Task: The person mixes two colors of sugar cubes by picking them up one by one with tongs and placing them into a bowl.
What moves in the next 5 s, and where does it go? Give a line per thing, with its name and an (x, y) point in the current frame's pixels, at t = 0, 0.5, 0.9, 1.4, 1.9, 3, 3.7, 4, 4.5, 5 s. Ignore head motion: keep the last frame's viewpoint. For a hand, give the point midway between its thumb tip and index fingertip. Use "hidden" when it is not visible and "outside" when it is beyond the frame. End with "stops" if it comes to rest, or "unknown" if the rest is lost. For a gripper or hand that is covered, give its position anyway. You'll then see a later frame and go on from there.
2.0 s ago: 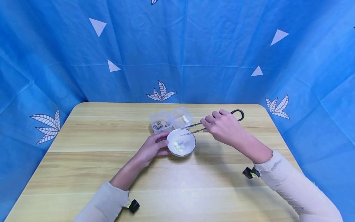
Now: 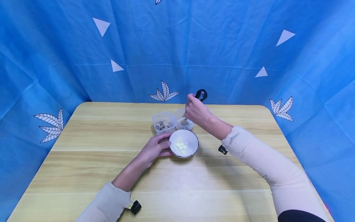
metal tongs with black loop handle: (193, 107) (193, 108) (199, 108) (208, 111) (213, 122) (214, 124) (210, 109) (205, 104) (198, 102) (193, 102)
right hand: (191, 106) (192, 108) (196, 108) (200, 112) (203, 123) (205, 126) (200, 110) (197, 104) (194, 102) (192, 104)

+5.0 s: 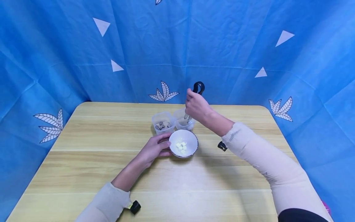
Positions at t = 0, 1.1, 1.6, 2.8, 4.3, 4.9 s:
metal tongs with black loop handle: (193, 102) (194, 105) (202, 105) (216, 111) (212, 105) (201, 101)
right hand: (191, 104) (193, 109) (198, 108) (207, 112) (204, 104) (193, 102)

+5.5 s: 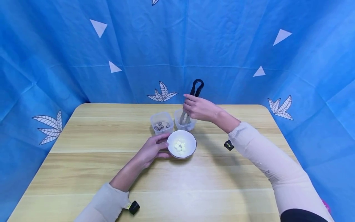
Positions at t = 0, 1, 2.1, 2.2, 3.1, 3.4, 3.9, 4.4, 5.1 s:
metal tongs with black loop handle: (191, 102) (190, 104) (207, 106) (209, 106) (214, 119) (214, 119) (215, 112) (210, 106) (200, 101)
white sugar cube: hidden hidden (184, 121) (183, 120) (184, 131) (181, 141) stops
right hand: (185, 105) (186, 110) (199, 106) (200, 106) (205, 118) (206, 118) (206, 111) (199, 108) (195, 104)

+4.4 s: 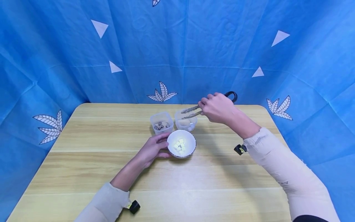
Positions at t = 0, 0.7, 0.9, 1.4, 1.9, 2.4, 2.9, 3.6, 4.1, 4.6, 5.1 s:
metal tongs with black loop handle: (209, 106) (199, 101) (196, 102) (193, 104) (194, 105) (200, 105) (209, 103) (210, 120) (209, 124) (214, 109) (210, 100)
white sugar cube: hidden hidden hidden hidden hidden hidden (185, 116) (179, 130) (177, 139) stops
right hand: (199, 108) (195, 104) (194, 104) (193, 107) (193, 110) (196, 110) (200, 104) (199, 123) (198, 126) (203, 112) (201, 100)

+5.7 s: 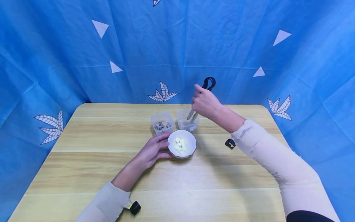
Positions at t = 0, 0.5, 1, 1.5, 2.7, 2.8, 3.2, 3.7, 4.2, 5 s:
metal tongs with black loop handle: (201, 101) (196, 103) (199, 103) (201, 102) (212, 112) (212, 115) (209, 124) (213, 118) (216, 105) (205, 96)
white sugar cube: hidden hidden hidden hidden (183, 128) (183, 131) (181, 139) hidden hidden hidden
right hand: (196, 104) (196, 109) (197, 110) (199, 108) (202, 117) (202, 120) (200, 128) (203, 122) (207, 101) (198, 101)

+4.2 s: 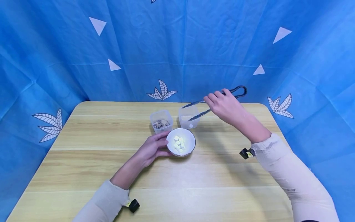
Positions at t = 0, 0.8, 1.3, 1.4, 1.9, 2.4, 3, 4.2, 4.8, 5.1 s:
metal tongs with black loop handle: (215, 103) (204, 94) (197, 100) (197, 100) (196, 103) (201, 101) (216, 102) (215, 123) (215, 115) (207, 110)
white sugar cube: (191, 126) (191, 126) (191, 126) (191, 126) (192, 127) (193, 123) (191, 118) hidden hidden hidden
right hand: (206, 100) (197, 99) (193, 108) (192, 108) (191, 111) (195, 109) (205, 105) (206, 121) (204, 115) (196, 110)

